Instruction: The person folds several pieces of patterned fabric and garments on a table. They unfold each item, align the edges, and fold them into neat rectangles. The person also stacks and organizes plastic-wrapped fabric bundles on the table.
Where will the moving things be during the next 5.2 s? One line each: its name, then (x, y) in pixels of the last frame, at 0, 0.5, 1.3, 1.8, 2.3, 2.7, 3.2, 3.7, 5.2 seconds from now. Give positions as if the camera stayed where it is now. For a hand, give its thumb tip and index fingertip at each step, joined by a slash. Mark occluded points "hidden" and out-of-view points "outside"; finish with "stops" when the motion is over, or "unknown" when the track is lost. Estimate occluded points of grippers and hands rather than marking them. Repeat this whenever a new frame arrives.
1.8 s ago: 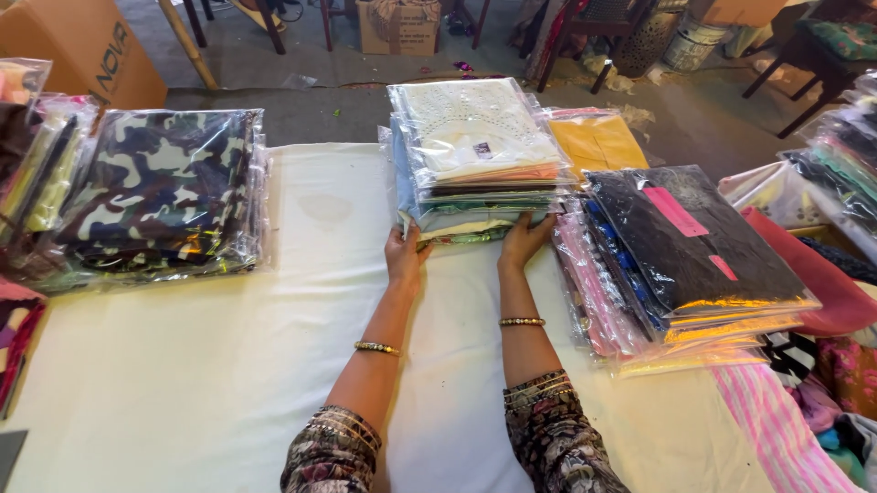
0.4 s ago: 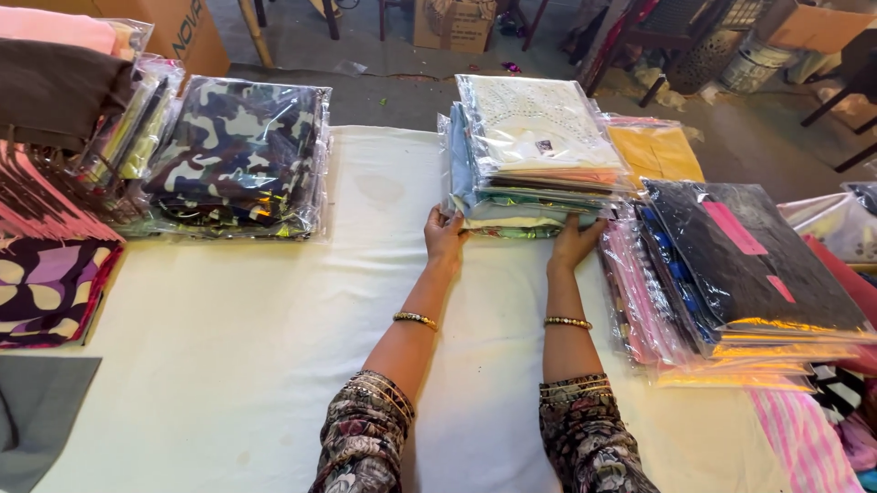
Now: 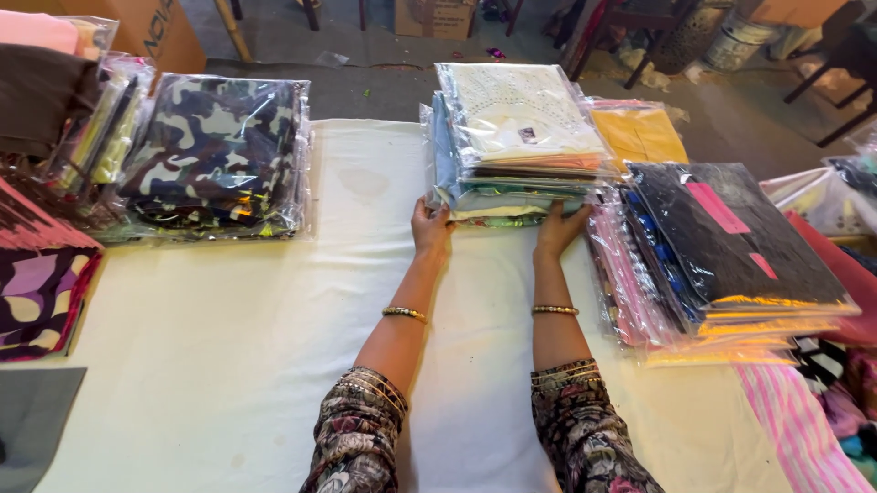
stack of wrapped garments, black top with pink labels: (722, 249) (722, 249) (714, 241) (711, 244) (707, 254) (694, 275) (498, 197) (210, 56) (170, 88)
stack of folded garments, light blue top: (504, 205) (506, 199) (489, 197) stops
left hand: (447, 206)/(440, 197) (452, 214)/(423, 206) (615, 241)/(603, 249) (641, 245)/(615, 240) (636, 250)/(620, 241) (602, 289)/(621, 289) (337, 211)/(373, 207) (99, 71)/(134, 67) (198, 70)/(168, 40)
right hand: (558, 199)/(588, 191) (633, 304)/(648, 285) outside/(790, 288) (838, 283)/(764, 275) (812, 306)/(795, 298) (836, 348)/(802, 354) (664, 277)/(617, 275) (354, 115)/(332, 121) (312, 147)/(327, 119)

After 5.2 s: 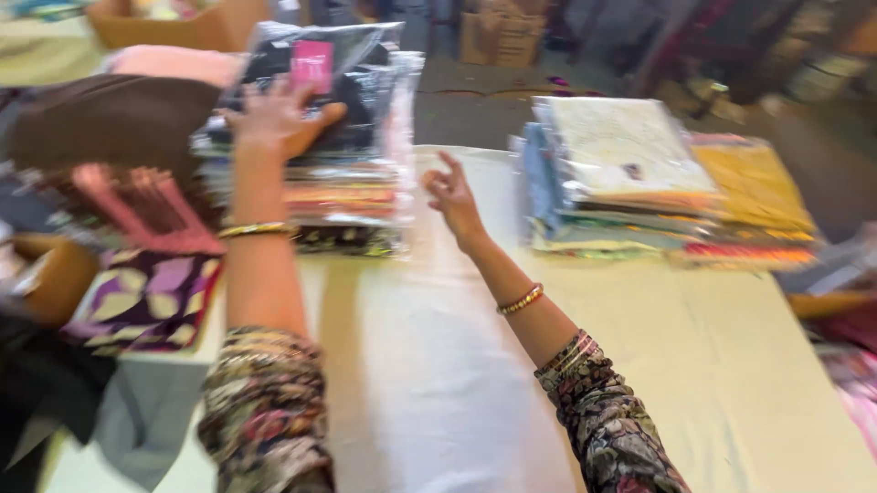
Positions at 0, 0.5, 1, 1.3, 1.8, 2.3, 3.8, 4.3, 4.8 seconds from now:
stack of wrapped garments, black top with pink labels: (312, 123) (315, 133) (333, 135) stops
stack of wrapped garments, mustard yellow top: (751, 199) (751, 199) (723, 197) (725, 193) (788, 267) (839, 404) (128, 78) (87, 114) (85, 111)
left hand: (343, 109)/(313, 81) (296, 115)/(281, 107) (422, 230)/(406, 188) (543, 339)/(539, 294) (666, 324)/(656, 305) (716, 367)/(694, 364) (120, 89)/(76, 24) unknown
right hand: (427, 180)/(438, 154) (787, 240)/(806, 238) (802, 225)/(811, 260) (757, 223)/(821, 247) (831, 319)/(869, 314) outside (248, 93)/(277, 35) (159, 91)/(210, 70) (194, 122)/(193, 38)

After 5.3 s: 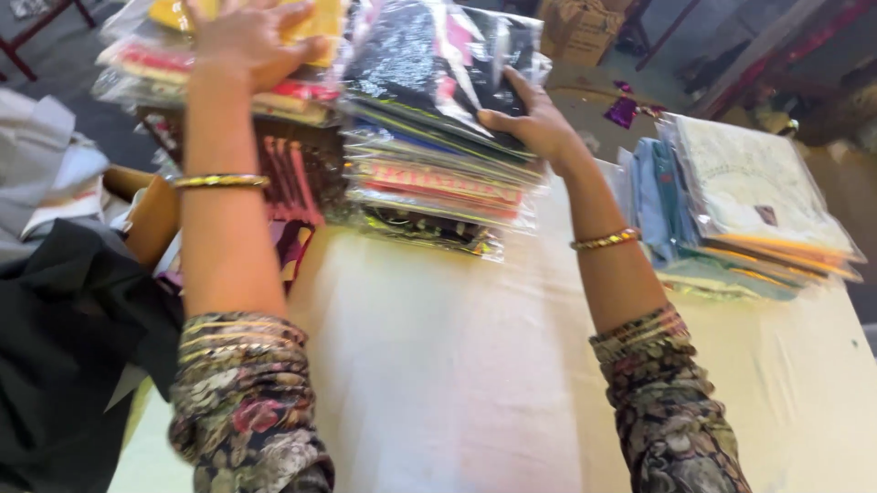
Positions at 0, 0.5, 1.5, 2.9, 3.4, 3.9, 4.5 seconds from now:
stack of wrapped garments, black top with pink labels: (438, 103) (458, 143) stops
stack of wrapped garments, mustard yellow top: (233, 48) (306, 59) stops
stack of wrapped garments, white embroidered top: (754, 192) (754, 192) (783, 222) (767, 95) (476, 39) (479, 51) (482, 68)
stack of folded garments, light blue top: (678, 244) (678, 244) (678, 244) (678, 244) (678, 244) (678, 244) (696, 215)
left hand: (327, 39)/(305, 6) (456, 130)/(434, 90) (721, 224)/(700, 234) (655, 66)/(641, 18) (357, 27)/(356, 14) (400, 15)/outside (633, 184)/(627, 180)
right hand: (479, 120)/(505, 69) (751, 168)/(769, 142) (854, 275)/(830, 280) (848, 167)/(846, 142) (543, 78)/(531, 69) (532, 68)/(566, 64) (771, 237)/(811, 232)

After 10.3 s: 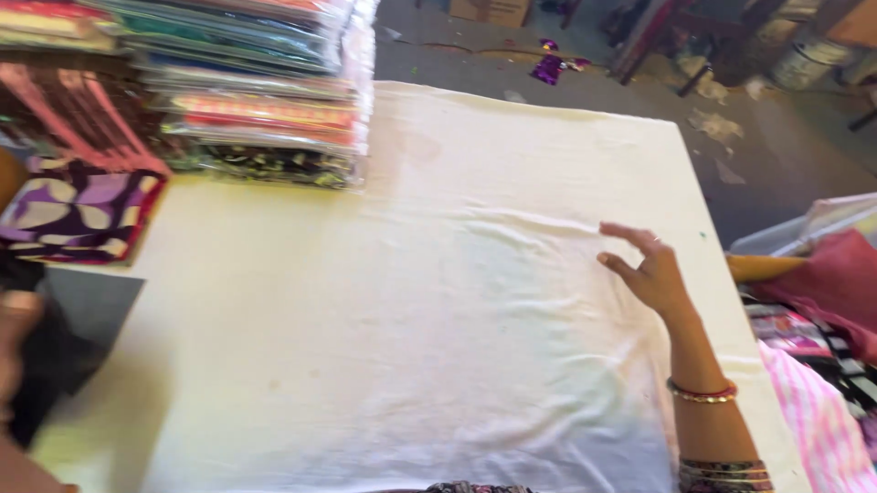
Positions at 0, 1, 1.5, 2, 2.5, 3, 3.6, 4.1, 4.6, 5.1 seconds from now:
black trousers: (41, 342) (385, 305) (517, 280) (521, 290) (510, 304) (505, 301) (500, 302) (505, 290) (496, 284) (505, 294)
left hand: (91, 328)/(93, 322) (451, 298)/(464, 267) (479, 303)/(468, 259) (479, 299)/(486, 274) (422, 264)/(408, 261) (440, 282)/(435, 266) (401, 312)/(412, 295) (414, 278)/(398, 263) (407, 264)/(388, 246) (453, 272)/(455, 233)
right hand: (593, 257)/(599, 225) (612, 270)/(602, 263) (581, 286)/(575, 262) (559, 303)/(560, 292) (676, 256)/(678, 261) (602, 297)/(602, 264) (610, 299)/(593, 246) (626, 269)/(646, 267) (632, 263)/(654, 255) (583, 280)/(612, 240)

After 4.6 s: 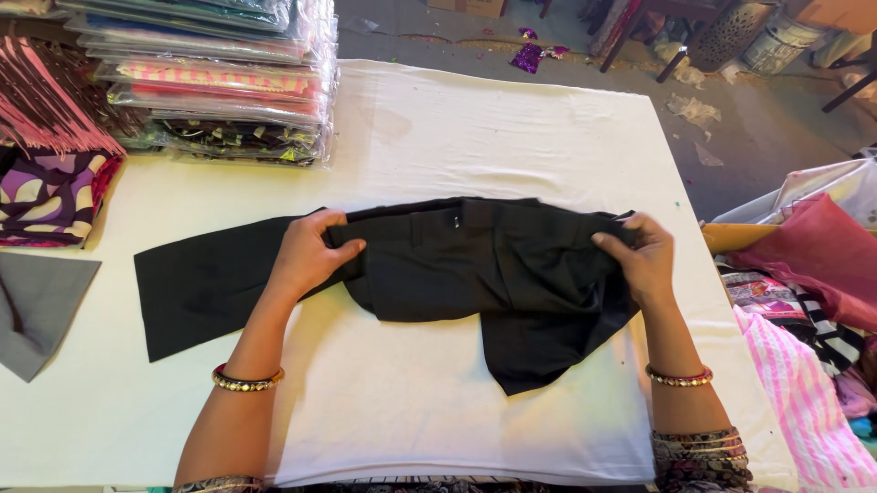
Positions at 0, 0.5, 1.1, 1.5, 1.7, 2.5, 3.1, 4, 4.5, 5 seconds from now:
black trousers: (459, 267) (465, 275) (471, 281) (467, 288) (467, 286) (471, 288) (473, 291) (264, 225) (127, 281) (228, 260)
left hand: (366, 250)/(347, 232) (411, 255)/(412, 215) (494, 250)/(495, 232) (477, 262)/(476, 246) (487, 259)/(492, 242) (505, 245)/(497, 228) (496, 272)/(513, 221) (102, 138)/(36, 125) outside unknown
right hand: (596, 240)/(617, 232) (544, 258)/(571, 217) (508, 224)/(516, 217) (502, 256)/(519, 222) (516, 252)/(524, 222) (516, 252)/(509, 209) (499, 263)/(501, 231) (494, 269)/(491, 218) (360, 303)/(343, 245) (538, 271)/(524, 228)

